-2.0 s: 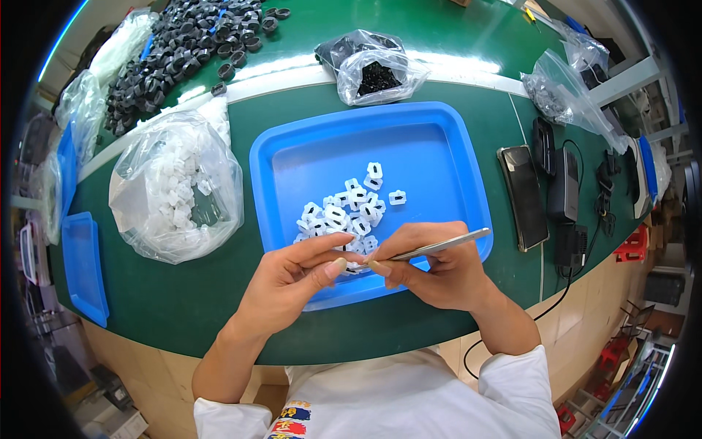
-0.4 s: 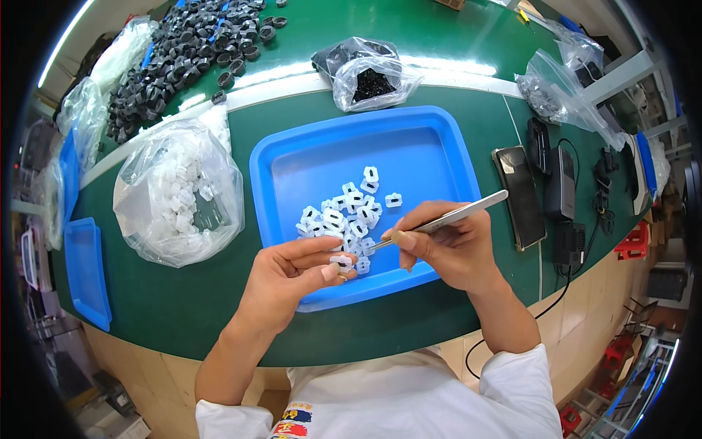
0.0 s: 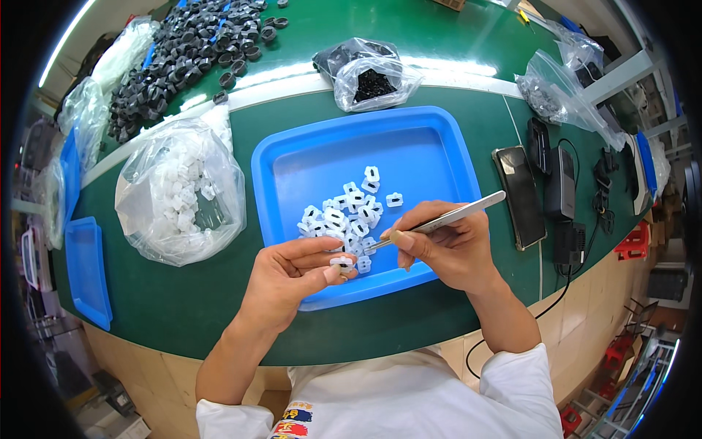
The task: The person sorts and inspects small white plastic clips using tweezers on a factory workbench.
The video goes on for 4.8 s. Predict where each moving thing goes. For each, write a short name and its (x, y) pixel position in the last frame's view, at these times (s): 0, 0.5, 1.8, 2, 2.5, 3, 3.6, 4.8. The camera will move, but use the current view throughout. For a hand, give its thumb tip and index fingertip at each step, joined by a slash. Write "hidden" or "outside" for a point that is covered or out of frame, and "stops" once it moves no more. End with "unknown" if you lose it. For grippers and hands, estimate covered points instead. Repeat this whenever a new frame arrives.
metal tweezers: (435, 223) (436, 222) (439, 212) (439, 212) (442, 210) (416, 72) (397, 56) (401, 73)
left hand: (335, 274)/(338, 241) (337, 274)/(338, 244) (330, 270)/(336, 232) (324, 262)/(334, 232) (322, 256)/(333, 232) (337, 264)/(336, 254) (338, 257)/(332, 241) (210, 205)/(213, 185)
right hand: (401, 239)/(394, 230) (401, 236)/(394, 230) (407, 224)/(403, 213) (407, 224)/(403, 213) (409, 220)/(405, 209) (392, 77)/(393, 72) (377, 61)/(382, 63) (383, 80)/(384, 77)

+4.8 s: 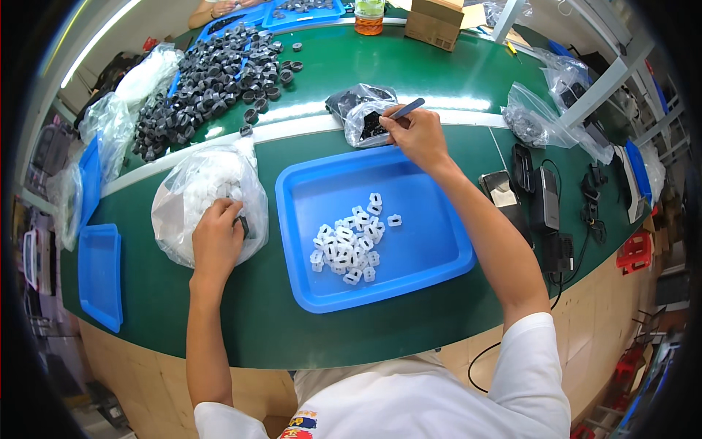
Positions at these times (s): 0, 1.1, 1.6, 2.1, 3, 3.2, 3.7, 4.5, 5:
metal tweezers: (398, 114) (414, 143) (428, 233) (425, 238) (417, 254) (414, 252) (414, 250) (440, 218) (398, 112)
small white plastic clip: hidden (257, 224) (343, 249) (350, 254) (359, 265) (362, 271) (359, 274) (351, 268) hidden
left hand: (235, 222)/(238, 205) (254, 234)/(253, 217) (336, 258)/(342, 239) (340, 270)/(349, 254) (346, 270)/(356, 248) (350, 278)/(358, 253) (351, 280)/(356, 255) (348, 275)/(351, 255) (335, 256)/(338, 237)
right hand: (384, 120)/(384, 118) (387, 148)/(386, 149) (392, 242)/(389, 234) (392, 251)/(387, 243) (383, 265)/(378, 256) (383, 264)/(379, 256) (380, 265)/(380, 258) (407, 228)/(406, 222) (386, 117)/(388, 114)

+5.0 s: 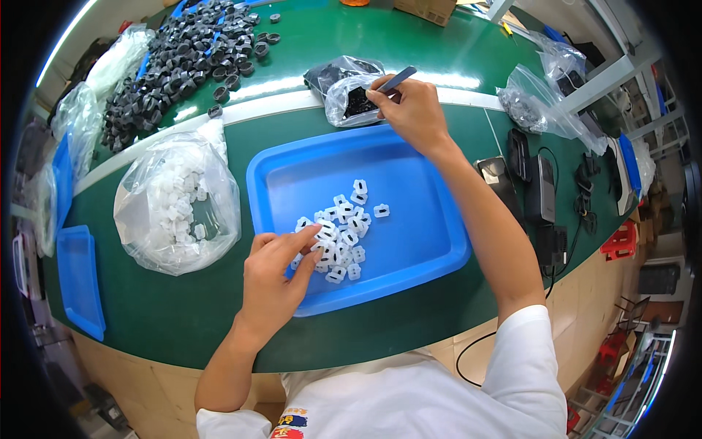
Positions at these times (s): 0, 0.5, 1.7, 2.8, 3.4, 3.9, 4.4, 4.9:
metal tweezers: (386, 88) (389, 81) (418, 217) (402, 244) (405, 233) (409, 239) (412, 246) (413, 245)
small white plastic clip: hidden hidden (208, 225) (343, 269) (348, 270) (345, 269) (343, 266) (342, 264)
left hand: (315, 253)/(318, 233) (314, 251)/(318, 241) (222, 236)/(222, 220) (334, 272)/(343, 248) (339, 274)/(345, 255) (331, 269)/(339, 255) (332, 268)/(337, 251) (327, 265)/(334, 245)
right hand: (372, 94)/(375, 90) (372, 88)/(375, 88) (383, 228)/(381, 220) (367, 260)/(365, 252) (370, 255)/(367, 249) unknown

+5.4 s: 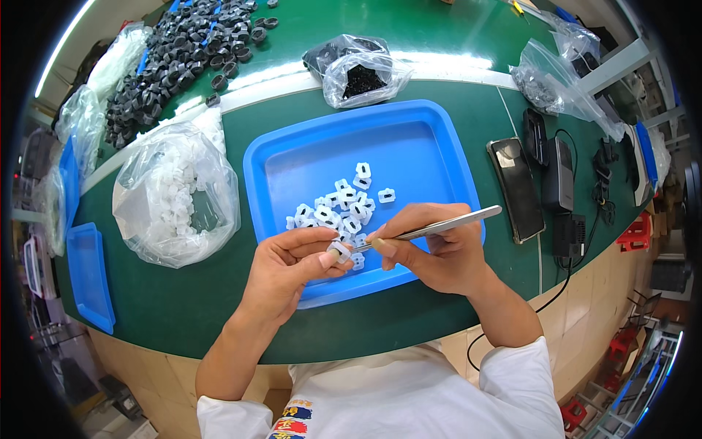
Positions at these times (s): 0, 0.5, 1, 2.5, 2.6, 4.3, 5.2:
metal tweezers: (428, 229) (427, 78) (380, 62) (414, 206) (415, 208) (409, 216) (403, 232)
small white plastic clip: (340, 251) (329, 240) hidden hidden hidden hidden hidden
small white plastic clip: hidden hidden hidden (224, 203) (236, 207) (315, 243) (326, 249)
left hand: (330, 256)/(334, 233) (324, 246)/(331, 227) (338, 254)/(339, 244) (209, 207)/(207, 187) (216, 214)/(214, 194) (310, 253)/(307, 216) (317, 263)/(310, 221)
right hand: (380, 247)/(378, 237) (401, 81)/(402, 79) (367, 69)/(369, 64) (397, 212)/(388, 205) (393, 220)/(385, 211) (381, 231)/(372, 224) (369, 249)/(363, 239)

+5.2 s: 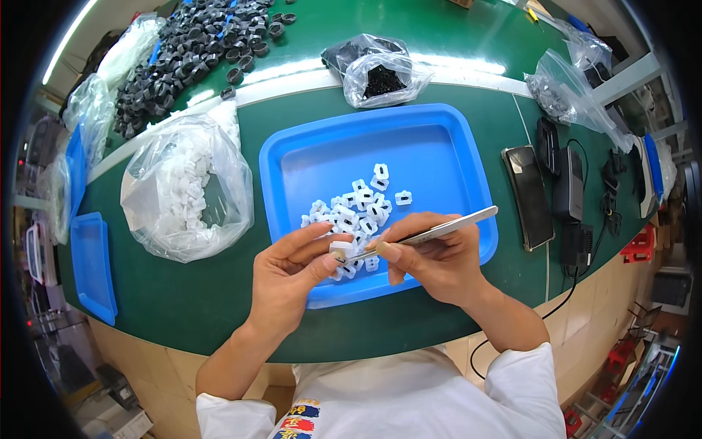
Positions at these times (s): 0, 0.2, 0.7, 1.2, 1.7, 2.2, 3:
left hand: (333, 263)/(327, 221) (336, 264)/(336, 229) (335, 265)/(341, 237) stops

